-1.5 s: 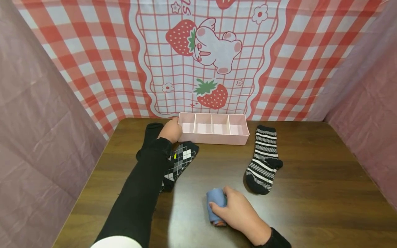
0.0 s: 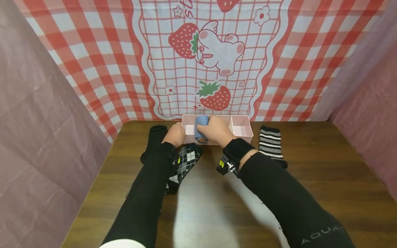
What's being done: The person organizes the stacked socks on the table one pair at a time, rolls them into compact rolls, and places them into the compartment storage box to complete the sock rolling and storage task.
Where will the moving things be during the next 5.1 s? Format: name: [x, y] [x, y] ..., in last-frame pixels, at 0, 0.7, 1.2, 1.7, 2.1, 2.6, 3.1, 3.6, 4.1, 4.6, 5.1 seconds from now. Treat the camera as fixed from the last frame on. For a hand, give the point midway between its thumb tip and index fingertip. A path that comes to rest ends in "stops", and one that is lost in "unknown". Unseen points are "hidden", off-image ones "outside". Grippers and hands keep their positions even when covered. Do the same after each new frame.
rolled blue socks: [202, 128] [193, 117] [188, 118] [186, 121] [186, 124] [187, 126] stops
black argyle socks: [177, 171] [177, 171] [177, 171] [177, 171] [177, 171] [177, 171] [177, 171] [177, 171] [173, 171] [170, 174] [169, 175]
left hand: [186, 125] [186, 124] [187, 128] [187, 127] [185, 125] [185, 126] [185, 126] [190, 138] [179, 178] [168, 190] [165, 194]
right hand: [206, 124] [200, 112] [195, 111] [193, 117] [193, 127] [194, 126] [194, 124] [191, 139] [192, 161] stops

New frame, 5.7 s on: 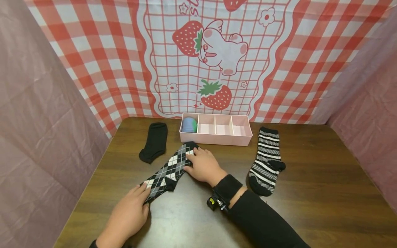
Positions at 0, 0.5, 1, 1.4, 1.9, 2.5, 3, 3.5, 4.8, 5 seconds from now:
black argyle socks: [167, 174] [172, 177] [184, 182] [197, 185] [206, 185] [210, 185] stops
left hand: [154, 195] [162, 204] [180, 216] [201, 224] [212, 224] [217, 225] [215, 223] [212, 222] [212, 221] [212, 219]
right hand: [189, 161] [190, 161] [195, 161] [202, 160] [208, 160] [212, 160] [218, 178] [217, 212] [215, 221] [216, 218]

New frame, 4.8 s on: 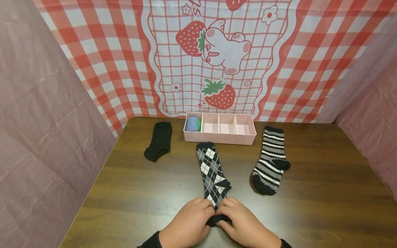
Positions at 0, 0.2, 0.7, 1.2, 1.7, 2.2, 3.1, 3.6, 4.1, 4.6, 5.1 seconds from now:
left hand: [215, 219] [215, 217] [216, 214] [216, 212] [217, 213] [215, 215] [213, 209] [215, 208] [218, 215] [216, 215] [214, 210]
right hand: [218, 219] [218, 217] [217, 219] [218, 214] [219, 212] [219, 212] [217, 214] [218, 211] [218, 211] [219, 210] [217, 212]

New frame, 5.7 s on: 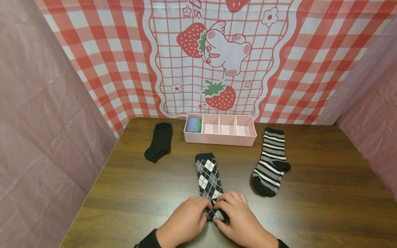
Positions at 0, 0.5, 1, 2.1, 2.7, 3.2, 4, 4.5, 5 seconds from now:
black argyle socks: [210, 189] [210, 189] [212, 190] [212, 191] [212, 193] [212, 193] [215, 196] stops

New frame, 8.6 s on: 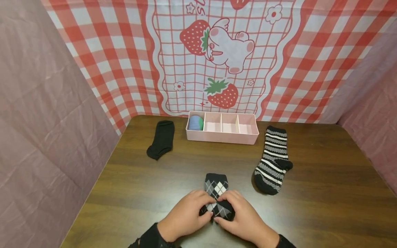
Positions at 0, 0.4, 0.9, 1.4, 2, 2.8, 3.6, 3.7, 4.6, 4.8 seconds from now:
black argyle socks: [217, 199] [217, 199] [217, 199] [217, 199] [215, 203] [218, 206] stops

